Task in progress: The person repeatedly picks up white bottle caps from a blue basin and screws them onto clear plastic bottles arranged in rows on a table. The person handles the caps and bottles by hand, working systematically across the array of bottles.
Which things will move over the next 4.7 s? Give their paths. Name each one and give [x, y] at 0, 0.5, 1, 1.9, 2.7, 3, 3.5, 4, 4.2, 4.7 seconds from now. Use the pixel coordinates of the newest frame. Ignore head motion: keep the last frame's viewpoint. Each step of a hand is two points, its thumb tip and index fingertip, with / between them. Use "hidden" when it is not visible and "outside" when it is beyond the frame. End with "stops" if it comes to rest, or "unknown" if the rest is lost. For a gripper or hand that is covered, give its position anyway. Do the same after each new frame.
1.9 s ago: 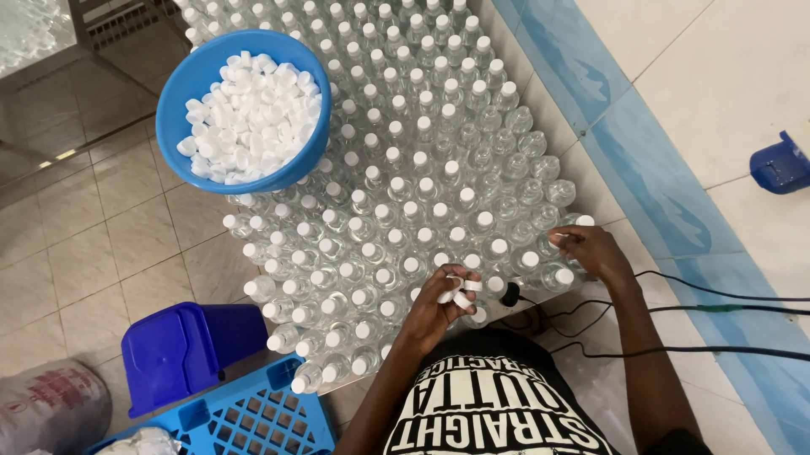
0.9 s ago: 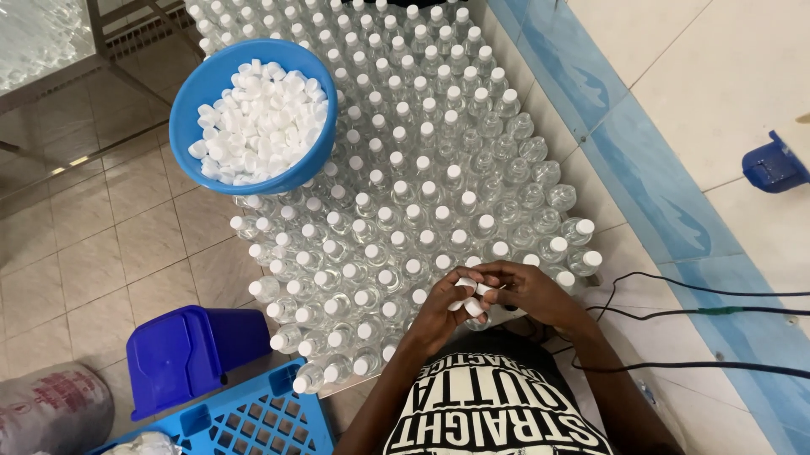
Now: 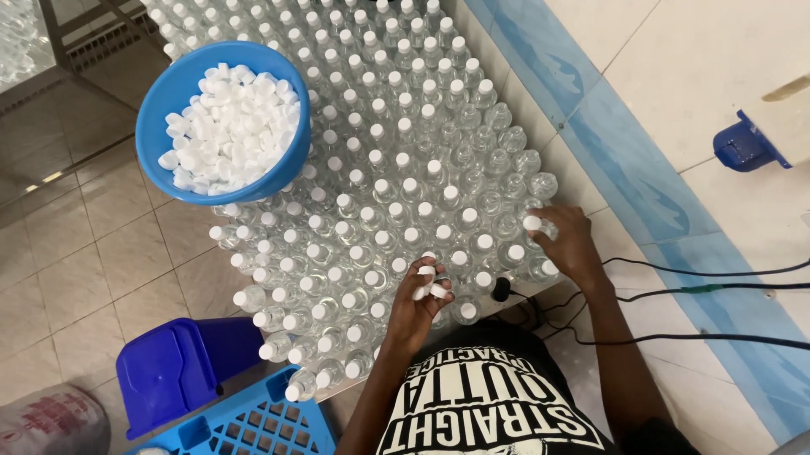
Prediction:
handful of white caps: [430, 286] [430, 289] [433, 285] [445, 294] [440, 294] [435, 293] [435, 291] [443, 282] [443, 289] [456, 304]
white bottle cap: [532, 222] [512, 220] stops
white bottle cap: hidden hidden hidden [444, 277] [541, 205] [535, 200] stops
left hand: [429, 277]/[433, 264] [431, 280]/[434, 267] [434, 278]/[440, 265] [443, 284]/[457, 257] [440, 276]/[452, 269] [435, 274]/[443, 270] [434, 271]/[442, 268] [442, 269]/[458, 250] [444, 271]/[458, 253] [461, 277]/[473, 275]
right hand: [530, 232]/[530, 212] [506, 223]/[510, 214] [507, 219]/[503, 216] [457, 277]/[448, 253] [533, 213]/[539, 195] [526, 205]/[535, 194] [532, 203]/[528, 198] [535, 202]/[529, 196] [530, 202]/[531, 192] [463, 291]/[455, 267]

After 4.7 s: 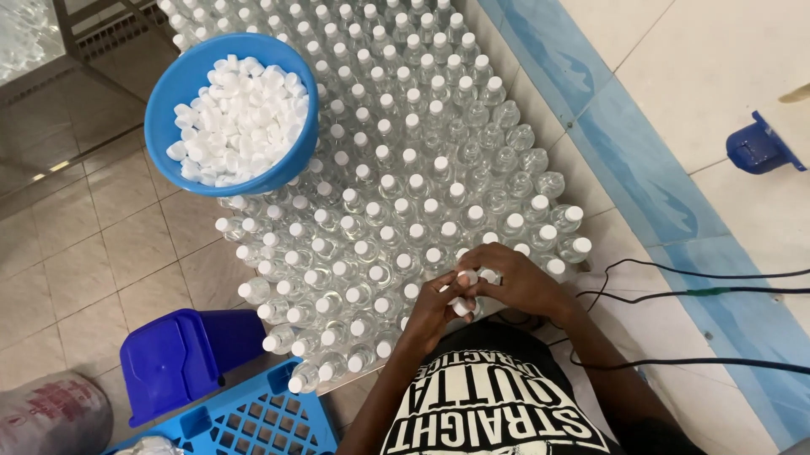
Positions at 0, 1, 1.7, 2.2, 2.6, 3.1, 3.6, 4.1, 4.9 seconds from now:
handful of white caps: [458, 301] [430, 283] [436, 281] [444, 277] [449, 276] [441, 285] [442, 302] [424, 294] [421, 285]
white bottle cap: [468, 277] [558, 176] stops
white bottle cap: hidden hidden hidden hidden hidden hidden [454, 285] [502, 190] [499, 193]
left hand: [464, 274]/[476, 273] [424, 263]/[439, 259] [434, 262]/[447, 255] [444, 259]/[456, 252] [453, 257]/[458, 255] [427, 260]/[451, 270] [447, 276]/[451, 279] [419, 279]/[426, 269] [418, 267]/[427, 260]
right hand: [466, 288]/[459, 264] [547, 181]/[555, 169] [553, 177]/[547, 176] [550, 176]/[547, 172] [551, 177]/[547, 171] [537, 188]/[550, 174] [447, 297]/[441, 274] [497, 202]/[500, 183] [497, 191]/[494, 191]

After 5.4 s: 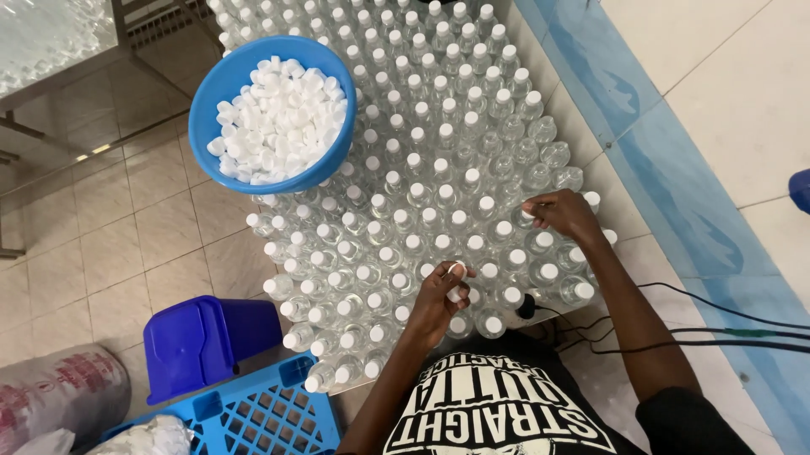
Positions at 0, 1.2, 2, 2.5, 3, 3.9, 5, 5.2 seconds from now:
white bottle cap: hidden hidden [455, 290] [458, 276] [461, 273] [574, 173] stops
left hand: [459, 267]/[463, 269] [459, 286]/[461, 273] [458, 278]/[456, 272] [455, 268]/[454, 263] [453, 270]/[451, 255] [447, 278]/[453, 264] [421, 251]/[431, 242] [337, 188]/[336, 174]
right hand: [527, 209]/[525, 206] [538, 214]/[547, 195] [551, 190]/[549, 190] [550, 195]/[549, 191] [488, 266]/[489, 238] [565, 175]/[575, 164] [572, 170]/[568, 166] [570, 163]/[579, 159]

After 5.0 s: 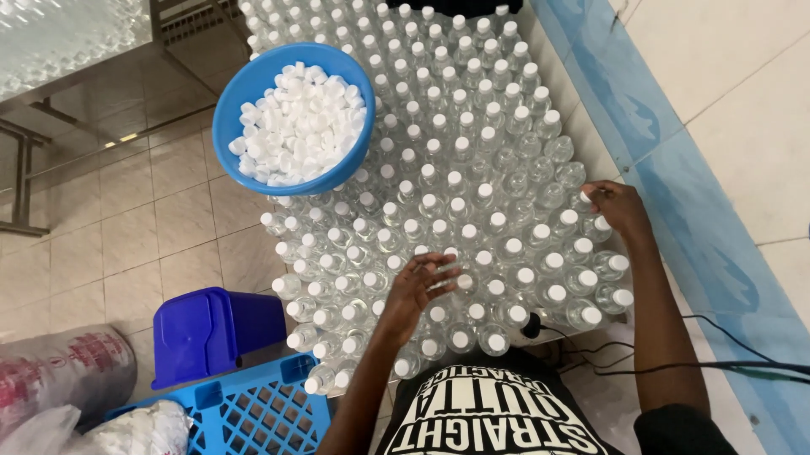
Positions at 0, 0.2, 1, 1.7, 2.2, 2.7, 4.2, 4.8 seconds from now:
handful of white caps: hidden hidden hidden hidden hidden [355, 117] [462, 263] [443, 275]
white bottle cap: hidden hidden hidden hidden hidden hidden [476, 268] [505, 272]
left hand: [430, 264]/[440, 256] [352, 196]/[351, 182] [360, 146]/[361, 109] [351, 133]/[357, 98] [366, 124]/[364, 106] [362, 124]/[355, 109] [454, 244]/[463, 226] [437, 260]/[444, 241]
right hand: [588, 192]/[584, 188] [587, 185]/[596, 181] [599, 273]/[621, 252] [590, 277]/[608, 252] [588, 276]/[605, 252] [588, 275]/[605, 252] [478, 270]/[482, 239] [507, 266]/[501, 255]

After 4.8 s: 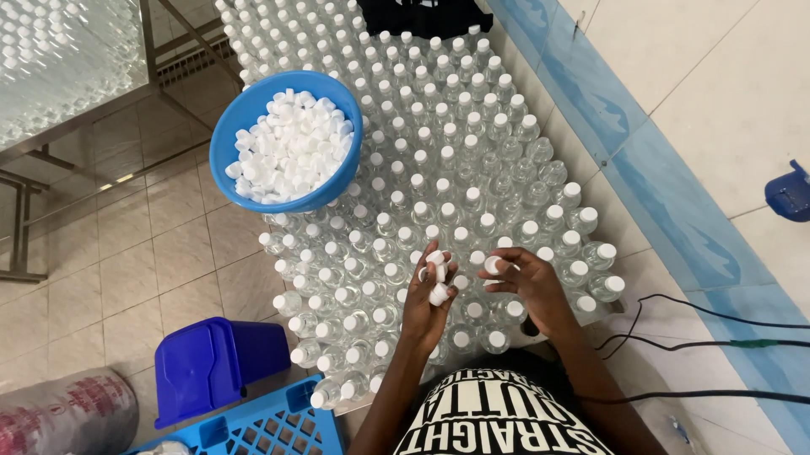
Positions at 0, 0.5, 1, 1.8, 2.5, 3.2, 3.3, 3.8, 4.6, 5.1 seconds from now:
handful of white caps: [437, 277] [433, 298] [435, 302] [439, 306] [443, 302] [455, 313] [455, 313] [440, 318] [432, 323] [438, 320]
white bottle cap: [494, 265] [589, 215] [514, 203] stops
white bottle cap: hidden hidden hidden hidden hidden [461, 282] [460, 279] [549, 202] [539, 181] [535, 186]
left hand: [430, 263]/[435, 244] [424, 283]/[432, 264] [425, 286]/[433, 268] [432, 288]/[441, 274] [435, 285]/[448, 271] [450, 287]/[454, 269] [450, 288]/[453, 270] [435, 294]/[448, 279] [426, 300]/[437, 287] [433, 295]/[445, 285]
right hand: [496, 261]/[490, 252] [580, 219]/[590, 201] [505, 210]/[509, 194] [506, 205]/[505, 203] [509, 203]/[507, 200] [456, 288]/[452, 277] [463, 277]/[458, 272] [540, 207]/[540, 196] [526, 183]/[532, 181] [529, 178]/[530, 181]

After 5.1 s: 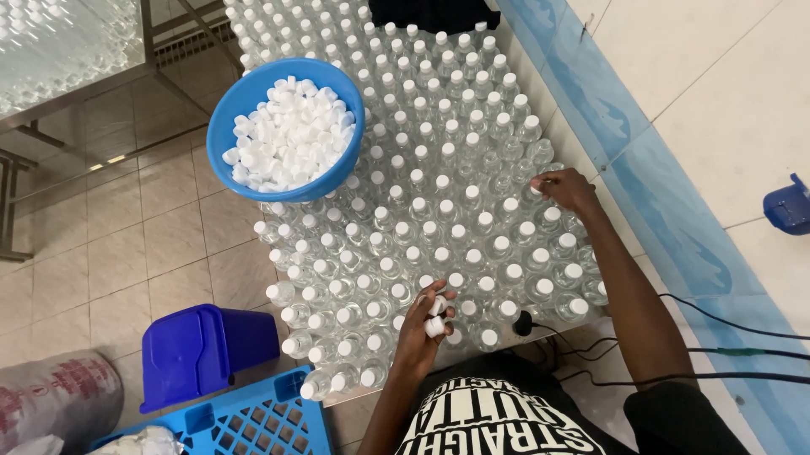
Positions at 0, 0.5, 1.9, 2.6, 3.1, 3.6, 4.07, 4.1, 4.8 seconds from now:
white bottle cap: hidden hidden [547, 178] [555, 167] stops
left hand: [431, 292]/[443, 283] [433, 289]/[447, 302] [438, 298]/[445, 295] [445, 293]/[442, 298] [445, 290]/[443, 294] [447, 292]/[444, 295] [449, 289]/[448, 293] [449, 288]/[448, 293] [425, 279]/[454, 299]
right hand: [532, 179]/[533, 182] [533, 184]/[536, 178] [533, 183]/[544, 163] [545, 167]/[555, 162] [549, 167]/[559, 166] [541, 164]/[550, 160] [553, 166]/[550, 165] [553, 166]/[550, 165] [553, 165]/[556, 158]

